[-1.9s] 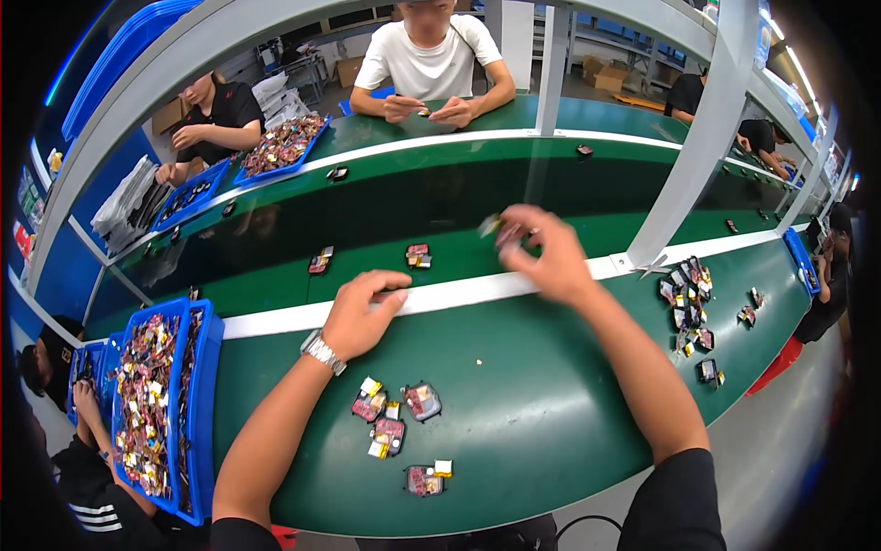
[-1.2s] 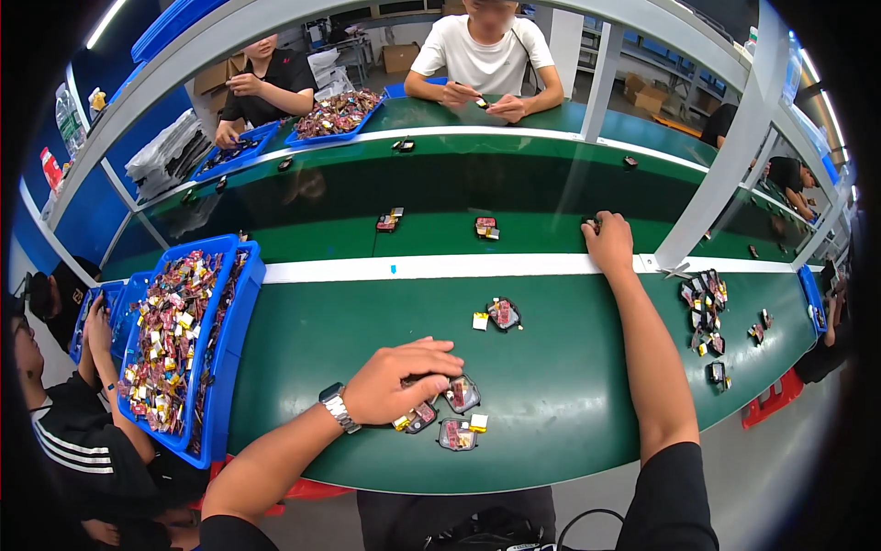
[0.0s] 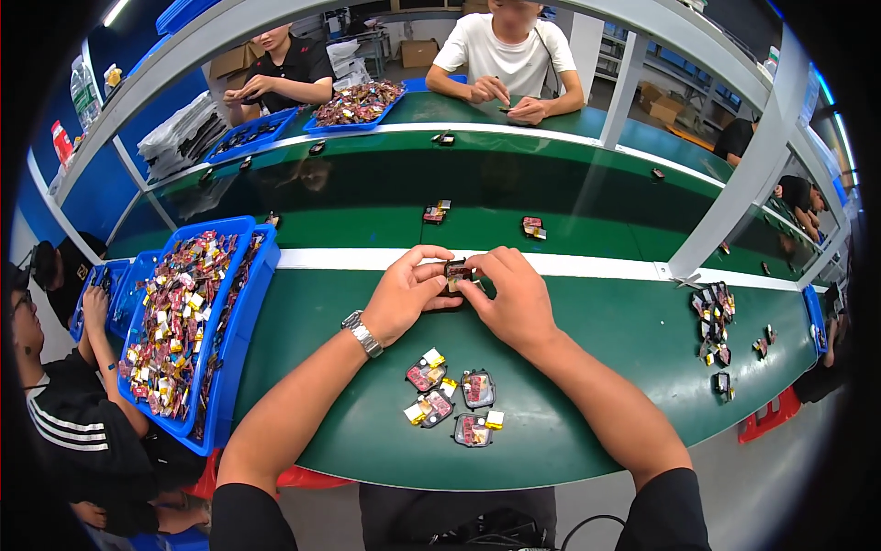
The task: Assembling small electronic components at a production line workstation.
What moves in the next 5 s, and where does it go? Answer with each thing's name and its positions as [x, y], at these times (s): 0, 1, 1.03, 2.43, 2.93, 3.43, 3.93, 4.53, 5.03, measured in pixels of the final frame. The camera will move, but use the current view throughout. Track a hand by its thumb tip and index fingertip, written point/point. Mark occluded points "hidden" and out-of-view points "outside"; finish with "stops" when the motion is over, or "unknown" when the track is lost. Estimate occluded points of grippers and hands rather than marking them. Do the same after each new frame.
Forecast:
small black electronic module with red board and battery: [458, 274] [452, 287] [450, 287] [456, 295] [455, 295] [455, 285] [461, 281] [431, 271] [448, 280]
left hand: [446, 276]/[453, 257] [446, 285]/[453, 267] [445, 285]/[453, 268] [448, 285]/[457, 281] [449, 292]/[456, 283] [444, 287]/[452, 269] [450, 285]/[454, 272] [419, 271]/[419, 252] [433, 280]/[442, 262]
right hand: [469, 282]/[476, 271] [464, 294]/[463, 287] [464, 295]/[463, 289] [468, 298]/[464, 291] [464, 300]/[465, 292] [460, 303]/[459, 290] [464, 305]/[459, 287] [447, 297]/[441, 288] [457, 299]/[453, 279]

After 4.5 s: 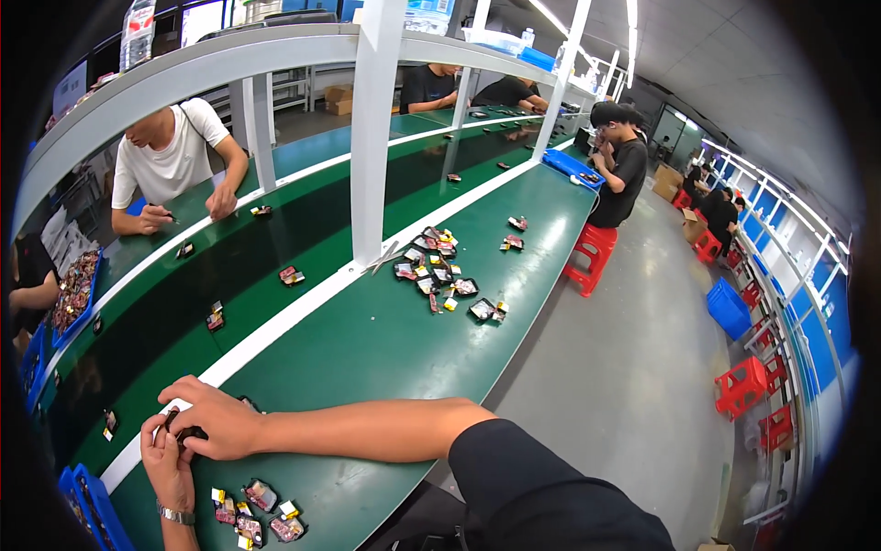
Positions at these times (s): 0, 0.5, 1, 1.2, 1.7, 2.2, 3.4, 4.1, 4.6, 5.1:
small black electronic module with red board and battery: [175, 424] [135, 449] [137, 446] [146, 445] [154, 444] [148, 446] [140, 423] [161, 360] stops
small black electronic module with red board and battery: [215, 318] [215, 318] [215, 318] [215, 318] [215, 318] [215, 318] [215, 318] [284, 269] [214, 350] [196, 425]
left hand: [167, 431]/[160, 414] [175, 435]/[171, 415] [179, 433]/[174, 411] [186, 427]/[184, 409] [191, 426]/[189, 408] [186, 427]/[185, 410] [164, 417]/[159, 408] [180, 356]/[175, 350] [166, 419]/[165, 411] [180, 412]/[191, 404]
right hand: [194, 440]/[185, 436] [196, 439]/[178, 428] [195, 434]/[182, 428] [200, 430]/[186, 425] [205, 429]/[193, 422] [198, 427]/[187, 419] [204, 410]/[192, 388] [285, 269]/[306, 251] [224, 363]/[208, 327] [220, 431]/[182, 404]

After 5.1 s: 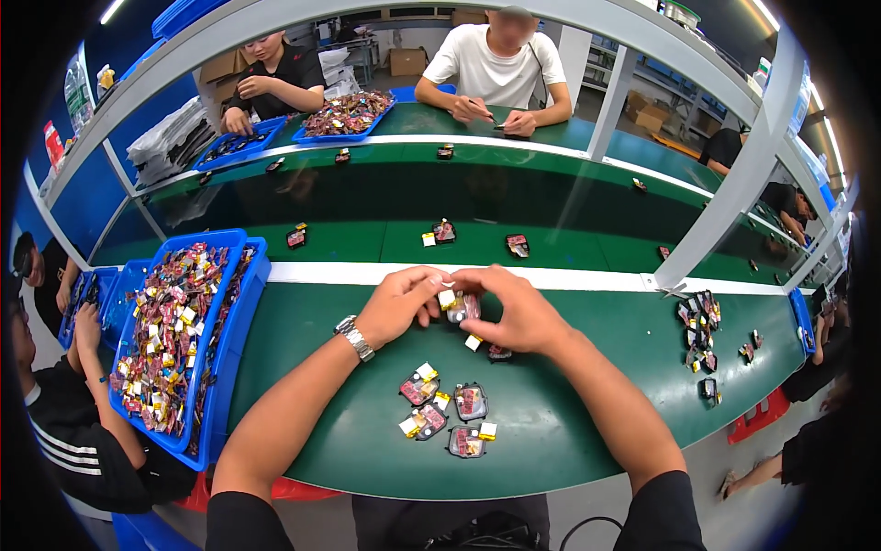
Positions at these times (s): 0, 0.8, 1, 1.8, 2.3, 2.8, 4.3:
small black electronic module with red board and battery: [463, 306] [446, 295] [444, 299] [446, 300] [447, 300] [447, 298] [459, 291]
left hand: [439, 282]/[449, 282] [440, 293]/[449, 269] [444, 304]/[452, 281] [440, 315]/[449, 284] [436, 306]/[446, 285] [434, 298]/[442, 282] [434, 294]/[446, 276]
right hand: [469, 324]/[456, 278] [460, 304]/[452, 290] [460, 308]/[452, 296] [452, 311]/[454, 305] [453, 315]/[453, 307] [447, 310]/[446, 300] [454, 306]/[446, 294]

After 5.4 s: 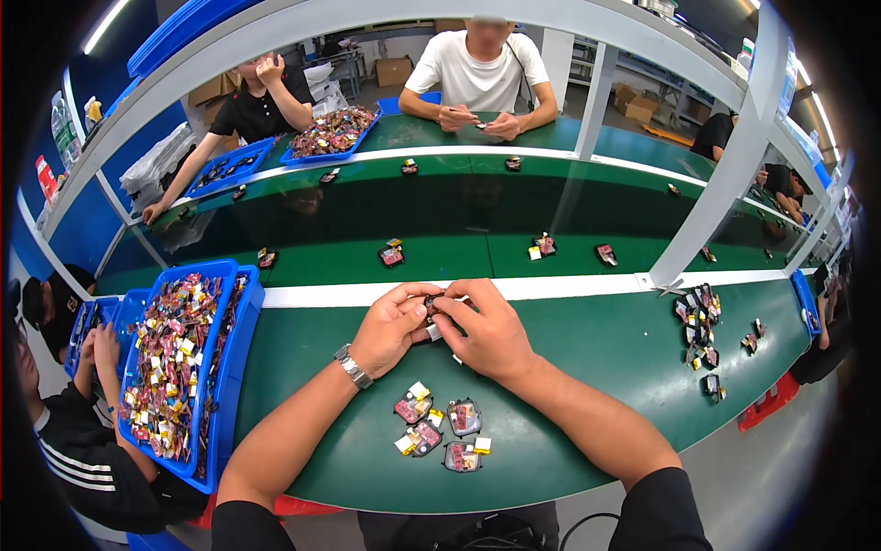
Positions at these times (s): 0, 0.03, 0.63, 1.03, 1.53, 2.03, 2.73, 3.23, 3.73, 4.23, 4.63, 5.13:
small black electronic module with red board and battery: [432, 311] [433, 311] [435, 314] [439, 313] [448, 296] [552, 255] stops
small black electronic module with red board and battery: [545, 247] [545, 247] [545, 247] [545, 247] [545, 247] [581, 247] [603, 247] [434, 350] [410, 369] [417, 363] [423, 371] [434, 372]
left hand: [425, 306]/[437, 289] [425, 306]/[437, 290] [427, 308]/[437, 295] [425, 308]/[434, 295] [418, 303]/[419, 280] [405, 304]/[408, 289] [415, 304]/[417, 303] [418, 303]/[435, 309] [428, 320]/[438, 296] [430, 333]/[440, 300] [432, 331]/[441, 311] [430, 328]/[434, 309]
right hand: [444, 316]/[441, 304] [443, 316]/[442, 305] [444, 317]/[445, 308] [440, 316]/[439, 306] [447, 289]/[450, 279] [530, 231]/[546, 217] [581, 246]/[591, 238] [445, 335]/[436, 288] [447, 337]/[441, 322] [447, 331]/[443, 323] [446, 341]/[443, 335] [443, 336]/[443, 330]

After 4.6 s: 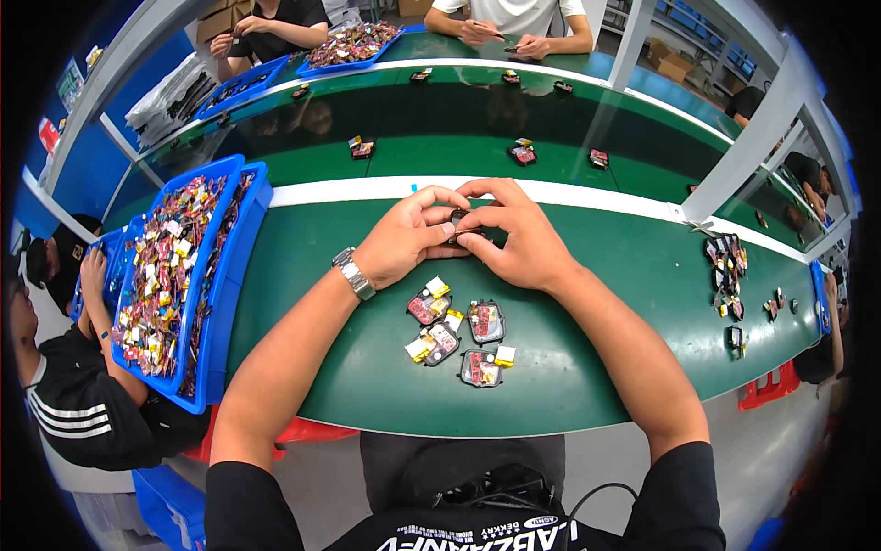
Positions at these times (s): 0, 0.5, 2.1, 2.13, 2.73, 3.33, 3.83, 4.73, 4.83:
small black electronic module with red board and battery: [457, 226] [462, 221] [467, 211] [469, 212] [467, 206] [466, 210] [470, 203] [464, 209] [463, 207]
left hand: [455, 226]/[467, 205] [455, 221]/[459, 202] [445, 217]/[455, 200] [445, 217]/[454, 200] [444, 211]/[453, 195] [443, 215]/[451, 199] [445, 212]/[454, 194] stops
right hand: [471, 238]/[467, 231] [469, 231]/[469, 225] [466, 232]/[463, 222] [466, 232]/[462, 222] [472, 226]/[465, 213] [470, 232]/[463, 220] [469, 227]/[460, 213] [468, 218]/[470, 205] [469, 217]/[471, 205]

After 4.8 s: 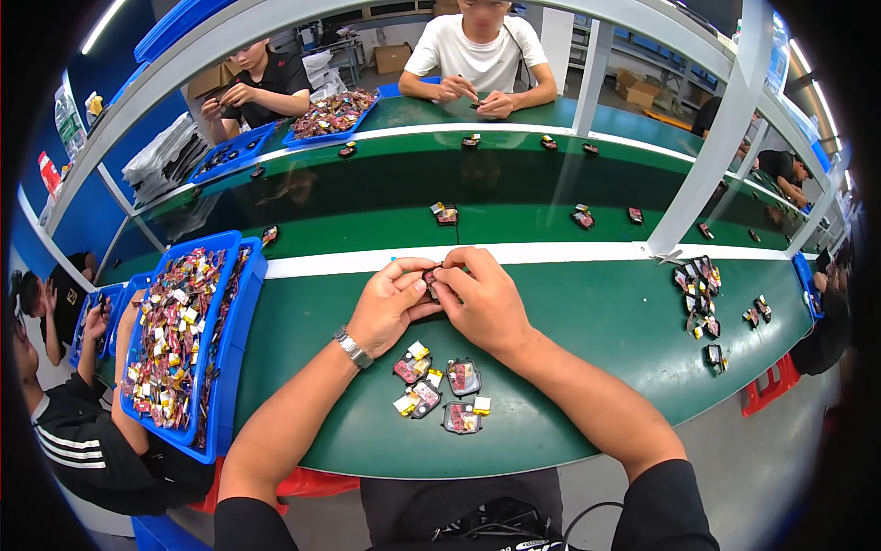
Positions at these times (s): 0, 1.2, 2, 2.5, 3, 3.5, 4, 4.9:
small black electronic module with red board and battery: [432, 281] [531, 217] [588, 220] stops
small black electronic module with red board and battery: [582, 218] [599, 213] [455, 274] [442, 281] stops
left hand: [422, 280]/[430, 265] [515, 210]/[512, 205] [417, 247]/[437, 252] [394, 270]/[402, 254] [426, 285]/[433, 260] [432, 291]/[442, 264] [428, 285]/[437, 265] [426, 283]/[435, 267]
right hand: [442, 285]/[442, 275] [589, 220]/[605, 207] [446, 283]/[434, 237] [430, 304]/[418, 282] [446, 298]/[447, 287] [449, 291]/[449, 286] [442, 292]/[440, 285] [438, 293]/[433, 283]

